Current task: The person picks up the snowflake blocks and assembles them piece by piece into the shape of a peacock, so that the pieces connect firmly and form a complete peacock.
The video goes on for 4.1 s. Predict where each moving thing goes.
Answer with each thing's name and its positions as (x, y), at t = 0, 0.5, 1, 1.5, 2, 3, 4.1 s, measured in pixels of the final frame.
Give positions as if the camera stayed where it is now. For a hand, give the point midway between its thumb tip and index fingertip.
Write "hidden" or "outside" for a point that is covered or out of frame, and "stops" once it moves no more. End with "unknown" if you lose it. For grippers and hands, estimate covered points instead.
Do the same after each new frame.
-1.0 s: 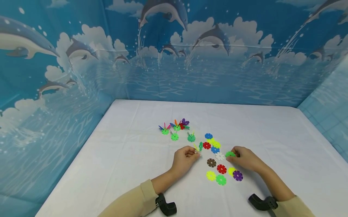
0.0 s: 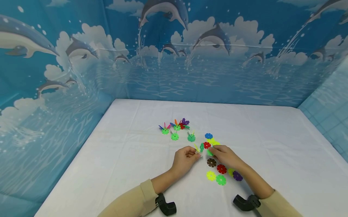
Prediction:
light green snowflake block: (210, 153) (203, 151) (206, 150) (204, 148) (204, 147) (202, 146) (202, 150)
purple snowflake block: (238, 176) (238, 176) (238, 176) (238, 176) (238, 176) (215, 152) (204, 154)
right hand: (217, 153) (212, 153) (213, 150) (229, 158) (237, 170) (220, 153) (212, 154)

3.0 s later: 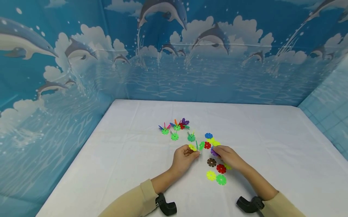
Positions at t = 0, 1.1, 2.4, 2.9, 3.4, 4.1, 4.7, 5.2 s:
snowflake block assembly with white hub: (196, 150) (196, 152) (198, 149) (198, 148) (198, 148) (198, 151) (198, 151) (187, 145)
light green snowflake block: (202, 146) (202, 150) (202, 146) (199, 142) (199, 141) (200, 145) (200, 145) (187, 140)
purple snowflake block: (215, 152) (204, 154) (205, 149) (203, 144) (204, 145) (205, 148) (205, 148) (190, 142)
yellow snowflake block: (228, 166) (228, 166) (229, 163) (221, 159) (208, 151) (204, 153) (204, 153) (192, 146)
left hand: (203, 153) (204, 156) (203, 153) (202, 151) (203, 150) (205, 153) (204, 153) (191, 148)
right hand: (220, 152) (212, 154) (233, 165) (227, 159) (214, 152) (213, 153) (212, 152) (218, 151)

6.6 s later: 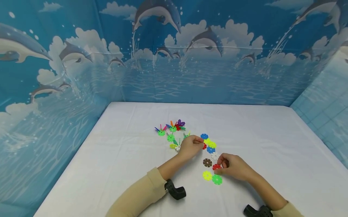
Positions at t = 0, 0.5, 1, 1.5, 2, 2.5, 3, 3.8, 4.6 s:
red snowflake block: (216, 167) (217, 167) (218, 167) (218, 160) (209, 160) (206, 163) (208, 159) (201, 152) (200, 150)
blue snowflake block: (204, 136) (206, 136) (207, 136) (204, 153) (202, 159) (201, 161) (202, 158) (200, 156) (200, 155)
left hand: (209, 143) (213, 137) (215, 137) (210, 154) (208, 161) (207, 165) (208, 160) (204, 157) (204, 156)
right hand: (221, 169) (222, 169) (223, 169) (223, 160) (214, 160) (213, 162) (216, 156) (217, 146) (215, 153)

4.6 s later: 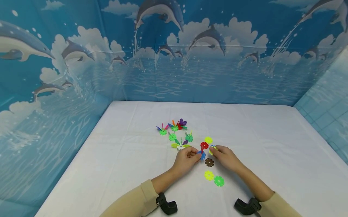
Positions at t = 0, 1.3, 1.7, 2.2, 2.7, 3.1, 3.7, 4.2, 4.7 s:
red snowflake block: (202, 149) (200, 154) (200, 154) (198, 150) (195, 150) stops
blue snowflake block: (202, 155) (202, 157) (203, 156) (202, 154) (202, 152) (201, 149) stops
yellow snowflake block: (212, 151) (206, 160) (208, 157) (207, 150) (204, 146) (202, 143) stops
white snowflake block: (217, 156) (217, 156) (217, 156) (217, 156) (220, 153) (209, 156) (205, 154) stops
right hand: (217, 153) (213, 158) (215, 155) (220, 147) (222, 157) (216, 157) (209, 154) stops

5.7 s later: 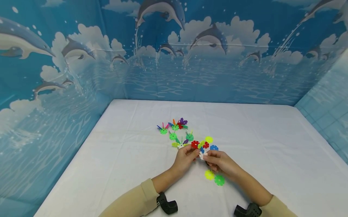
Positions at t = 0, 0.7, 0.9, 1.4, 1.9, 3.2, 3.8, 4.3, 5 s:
red snowflake block: (195, 145) (197, 152) (197, 156) (198, 165) (197, 167) (199, 169) (193, 167) (161, 155) (161, 155)
blue snowflake block: (202, 150) (203, 151) (202, 152) (198, 162) (196, 162) hidden (191, 161) (159, 149) (158, 149)
yellow snowflake block: (202, 144) (199, 143) (197, 151) (198, 155) (198, 160) hidden hidden hidden hidden
white snowflake block: (203, 155) (207, 154) (208, 158) (199, 155) (195, 155) (197, 159) (191, 152) (159, 142) (159, 142)
light green snowflake block: (220, 180) (220, 180) (220, 180) (220, 180) (217, 171) (203, 163) (198, 154) (163, 143) (162, 144)
left hand: (205, 150) (209, 153) (213, 158) (204, 156) (202, 156) (203, 161) (196, 154) (164, 143) (183, 133)
right hand: (209, 159) (217, 156) (215, 159) (222, 179) (220, 165) (207, 157) (212, 155) (221, 153) (217, 166)

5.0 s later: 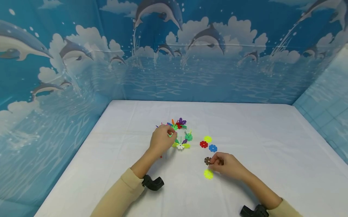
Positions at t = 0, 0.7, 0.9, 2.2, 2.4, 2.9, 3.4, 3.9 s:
yellow snowflake block: (208, 174) (208, 173) (208, 172) (211, 159) (210, 161) (210, 163) (211, 160) (202, 152)
yellow snowflake block: (208, 139) (208, 139) (211, 139) (203, 158) (204, 158) (205, 160) (205, 160) (201, 157)
left hand: (181, 133) (215, 140) (214, 140) (208, 158) (209, 159) (211, 163) (210, 162) (205, 160)
right hand: (215, 166) (214, 174) (214, 173) (217, 156) (217, 158) (216, 158) (217, 155) (218, 147)

